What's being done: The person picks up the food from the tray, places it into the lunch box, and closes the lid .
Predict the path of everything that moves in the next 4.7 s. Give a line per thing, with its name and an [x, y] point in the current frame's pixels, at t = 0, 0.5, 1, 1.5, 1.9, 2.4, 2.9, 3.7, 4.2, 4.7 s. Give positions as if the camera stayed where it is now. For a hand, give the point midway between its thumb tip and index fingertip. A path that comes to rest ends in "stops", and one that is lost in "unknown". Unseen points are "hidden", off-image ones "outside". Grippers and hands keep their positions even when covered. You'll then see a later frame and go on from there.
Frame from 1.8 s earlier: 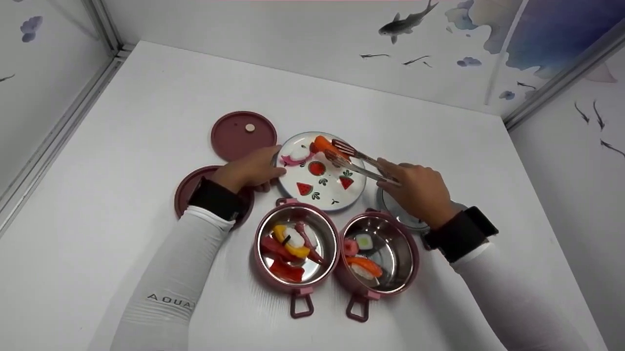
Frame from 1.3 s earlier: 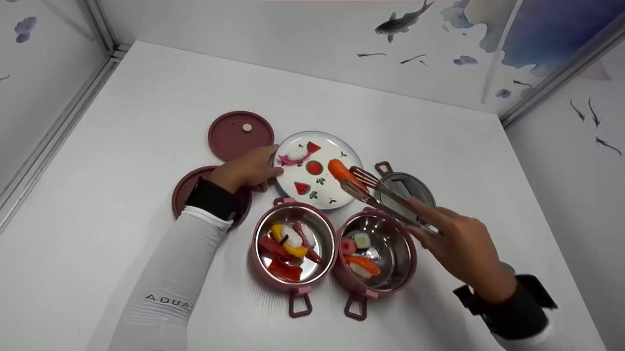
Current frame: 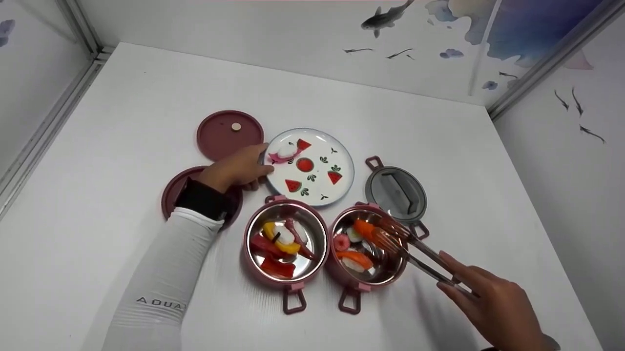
metal tongs: [426, 259] [415, 239] [365, 179] [334, 155] [326, 155] [329, 157] [338, 162] [404, 237] [419, 262] [430, 218]
pink and white toy sushi: [284, 152] [284, 152] [284, 152] [284, 152] [284, 152] [280, 150] [287, 151] [347, 209] [358, 239] [367, 248]
right hand: [444, 272] [432, 251] [380, 190] [348, 162] [339, 162] [341, 164] [351, 171] [425, 249] [438, 275] [446, 231]

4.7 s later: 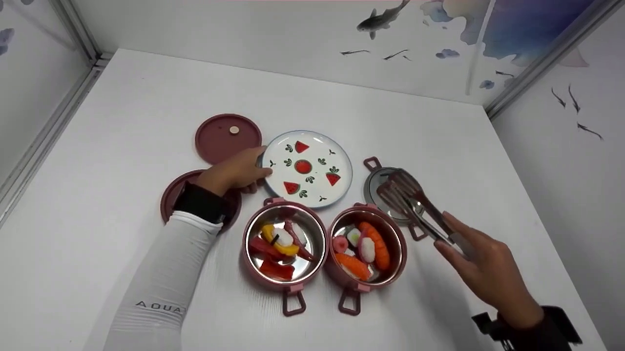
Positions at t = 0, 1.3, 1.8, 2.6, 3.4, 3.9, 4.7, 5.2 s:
metal tongs: [428, 217] [442, 173] [439, 172] [438, 172] [438, 171] [438, 171] [439, 174] [453, 194]
maroon inner lid: [228, 138] [228, 138] [228, 138] [228, 138] [232, 141] [220, 143] [314, 184] [363, 236]
left hand: [279, 169] [278, 168] [279, 167] [258, 143] [209, 148] [198, 140] [303, 153] [358, 203]
right hand: [444, 231] [446, 175] [445, 175] [443, 180] [443, 181] [441, 181] [445, 183] [424, 169]

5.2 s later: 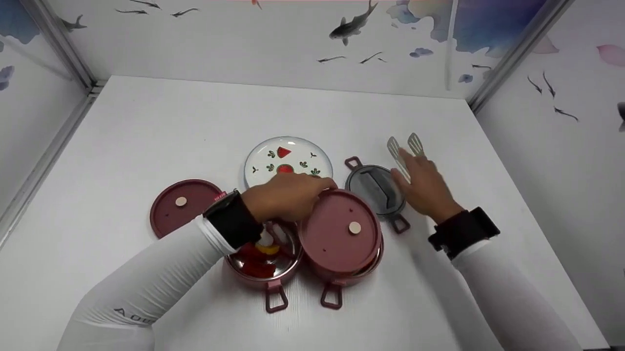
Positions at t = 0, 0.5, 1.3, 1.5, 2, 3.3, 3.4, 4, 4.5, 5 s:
maroon inner lid: [185, 208] [185, 208] [185, 208] [185, 208] [185, 208] [185, 208] [185, 208] [188, 209] [193, 192] [246, 235]
left hand: [333, 199] [341, 205] [329, 229] [330, 230] [331, 226] [208, 169] [200, 176] [190, 185] [200, 171] [261, 195]
right hand: [399, 164] [355, 205] [338, 208] [337, 206] [335, 202] [336, 200] [335, 200] [336, 200] [340, 194] [284, 237]

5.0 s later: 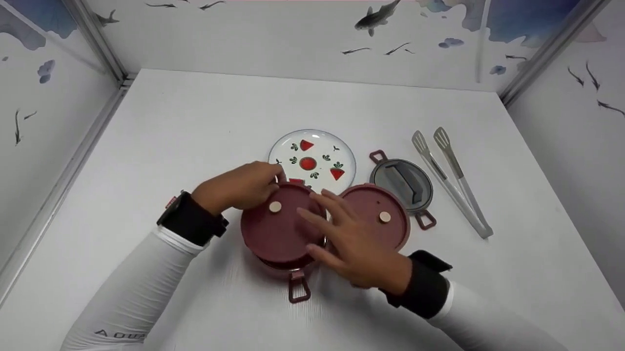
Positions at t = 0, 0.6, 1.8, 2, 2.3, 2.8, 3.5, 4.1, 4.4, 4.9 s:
maroon inner lid: [283, 224] [287, 233] [284, 238] [284, 239] [285, 240] [284, 240] [288, 236] [289, 235] [287, 239] [307, 227]
pink steel-lined lunch box tier: [286, 263] [286, 263] [286, 263] [286, 263] [286, 263] [286, 263] [286, 263] [286, 263] [284, 269] [303, 263]
left hand: [285, 187] [293, 196] [308, 198] [311, 200] [311, 203] [311, 203] [307, 201] [292, 199] [292, 203] [314, 183]
right hand: [308, 230] [290, 256] [295, 229] [293, 230] unknown

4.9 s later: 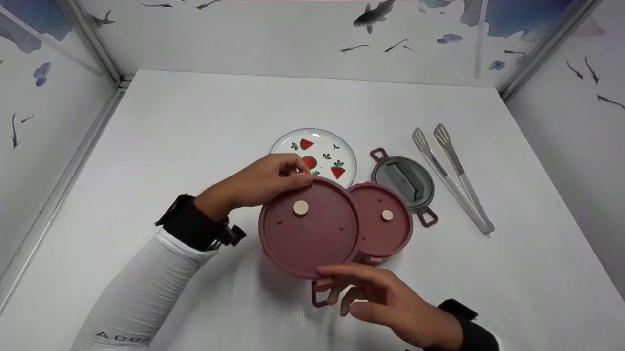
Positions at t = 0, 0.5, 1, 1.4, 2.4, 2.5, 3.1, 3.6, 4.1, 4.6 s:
maroon inner lid: [310, 227] [373, 205] [382, 208] [385, 208] [382, 208] [382, 208] [383, 215] [357, 212] [341, 212] [339, 213]
pink steel-lined lunch box tier: [308, 263] [367, 240] [374, 240] [377, 239] [373, 240] [373, 241] [371, 250] [349, 253] [336, 254] [335, 254]
pink steel-lined lunch box tier: [376, 257] [376, 257] [376, 257] [376, 257] [357, 251] [357, 253] [358, 263] [338, 266] [330, 267] [329, 266]
left hand: [316, 182] [381, 164] [393, 171] [396, 170] [382, 174] [377, 175] [357, 197] [327, 207] [311, 210] [306, 220]
right hand: [340, 284] [391, 256] [396, 254] [396, 252] [400, 255] [404, 254] [420, 238] [391, 219] [377, 216] [377, 218]

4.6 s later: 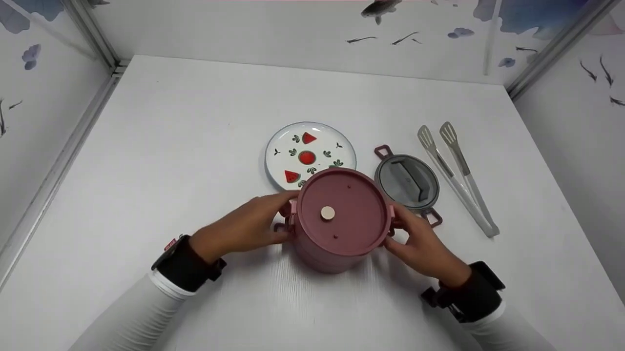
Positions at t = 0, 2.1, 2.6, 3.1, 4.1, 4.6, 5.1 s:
grey transparent lid with handle: [407, 182] [407, 182] [407, 182] [407, 182] [405, 180] [404, 157] [353, 195]
left hand: [307, 218] [315, 177] [315, 180] [318, 184] [320, 181] stops

